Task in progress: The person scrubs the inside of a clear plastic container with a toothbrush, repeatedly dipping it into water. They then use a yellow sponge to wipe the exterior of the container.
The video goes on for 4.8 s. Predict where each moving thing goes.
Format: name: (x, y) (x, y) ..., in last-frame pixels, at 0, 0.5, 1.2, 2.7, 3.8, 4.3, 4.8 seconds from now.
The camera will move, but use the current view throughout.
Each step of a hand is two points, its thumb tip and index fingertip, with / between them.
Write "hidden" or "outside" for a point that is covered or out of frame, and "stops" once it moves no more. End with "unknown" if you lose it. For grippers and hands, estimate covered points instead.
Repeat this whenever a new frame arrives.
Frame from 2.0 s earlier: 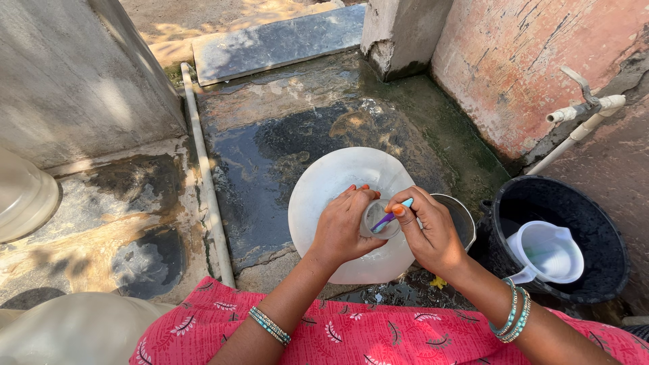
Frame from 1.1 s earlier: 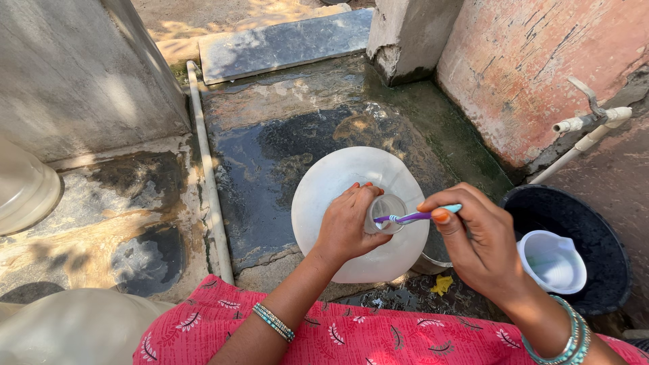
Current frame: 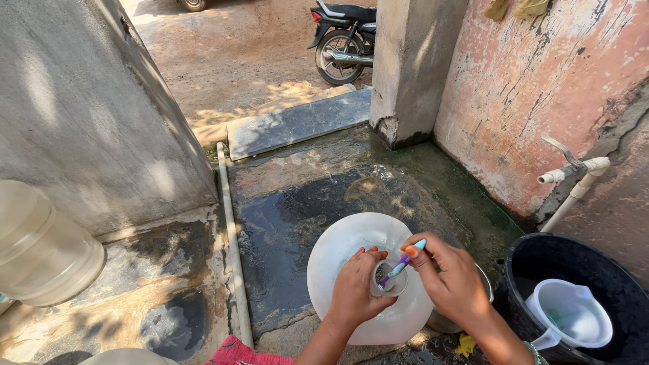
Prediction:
purple and teal toothbrush: (401, 266) (433, 267) (407, 265) (411, 264) (404, 267) (418, 270) (413, 275)
left hand: (393, 296)/(384, 257) (390, 294)/(381, 256) (404, 296)/(385, 255) (392, 331)/(396, 256) (389, 304)/(392, 255) (388, 304)/(389, 253) (391, 311)/(396, 265)
right hand: (411, 248)/(407, 245) (454, 253)/(446, 254) (415, 254)/(413, 255) (415, 248)/(406, 255) (409, 255)/(407, 255) (427, 263)/(428, 266) (415, 265)/(416, 269)

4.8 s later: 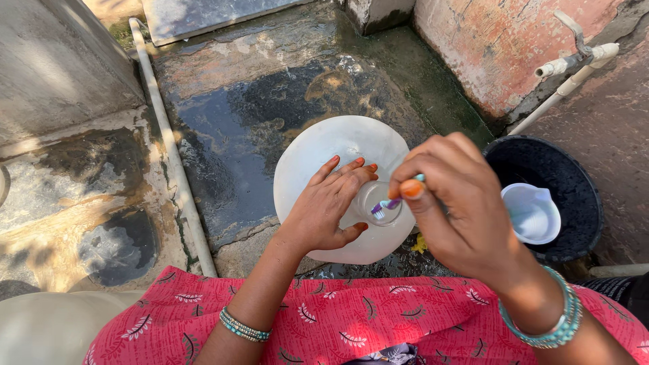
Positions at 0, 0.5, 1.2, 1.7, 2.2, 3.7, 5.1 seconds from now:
purple and teal toothbrush: (396, 197) (419, 174) (449, 144) (419, 178) hidden (414, 185) (414, 185)
large clear plastic water jug: (345, 189) (344, 189) (335, 173) (306, 154) (310, 144) (344, 182) (322, 141)
yellow scrubbing sponge: (420, 244) (420, 244) (420, 244) (420, 244) (417, 243) (444, 214) (425, 180)
left hand: (362, 229)/(371, 179) (363, 229)/(371, 171) (361, 207)/(357, 151) (341, 177)/(315, 122) (349, 169)/(329, 114) (372, 195)/(357, 147) (344, 166)/(319, 112)
right hand: (404, 188)/(403, 191) (366, 215)/(367, 204) (513, 120)/(484, 128) (424, 160)/(428, 158) (412, 247)/(418, 259) (460, 207)/(456, 193) (418, 168)/(415, 166)

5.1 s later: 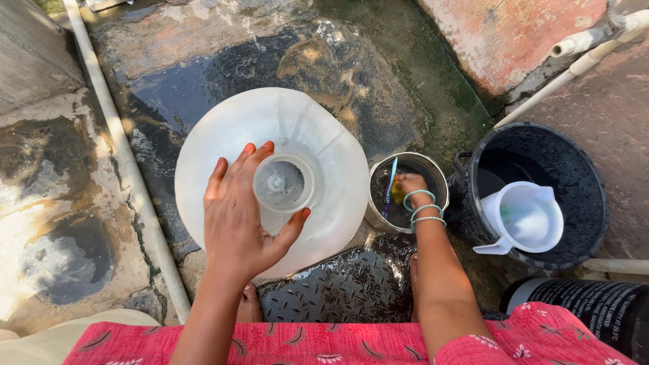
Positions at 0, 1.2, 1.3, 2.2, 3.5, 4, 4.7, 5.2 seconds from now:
large clear plastic water jug: (272, 182) (272, 224) (271, 222) (252, 217) (263, 235) (235, 231) (233, 213) (255, 225)
yellow scrubbing sponge: (396, 190) (344, 199) (327, 210) (310, 195) (269, 144) (277, 179) (295, 189) (325, 169)
left hand: (301, 209)/(265, 149) (316, 230)/(287, 177) (317, 227)/(287, 176) (306, 207)/(265, 154) (240, 209)/(232, 199) (206, 198)/(205, 192) (198, 179)/(196, 174) (229, 205)/(225, 195)
right hand: (389, 177)/(386, 174) (374, 195)/(354, 157) (337, 199)/(322, 163) (283, 225)/(298, 187) (274, 155)/(269, 134) (277, 227)/(291, 168) (281, 241)/(303, 178) (355, 183)/(331, 161)

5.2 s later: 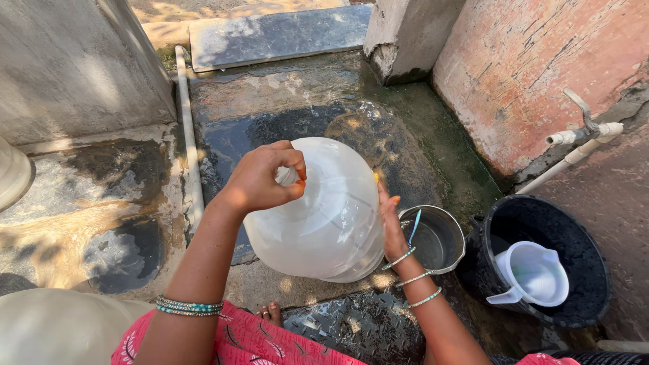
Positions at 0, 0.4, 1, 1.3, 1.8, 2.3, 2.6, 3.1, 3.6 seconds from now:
large clear plastic water jug: (315, 209) (303, 211) (290, 212) (285, 211) (280, 204) (277, 203) (273, 202) (275, 203) (279, 199)
yellow scrubbing sponge: (377, 178) (342, 181) (333, 182) (346, 192) (332, 185) (374, 212) (368, 205) (356, 194) (314, 193)
left hand: (299, 188)/(297, 181) (271, 167)/(262, 166) (240, 171)/(223, 162) (237, 171)/(220, 165) (225, 167)/(207, 164) (210, 165)/(194, 163) (209, 164)/(195, 163) (211, 169)/(196, 167) (217, 162)/(206, 159)
right hand: (400, 196)/(378, 179) (360, 227)/(354, 179) (349, 212)/(340, 180) (360, 207)/(353, 190) (343, 212)/(337, 185) (388, 210)/(378, 212) (400, 208)/(360, 222) (375, 190)/(357, 190) (305, 241)/(318, 194)

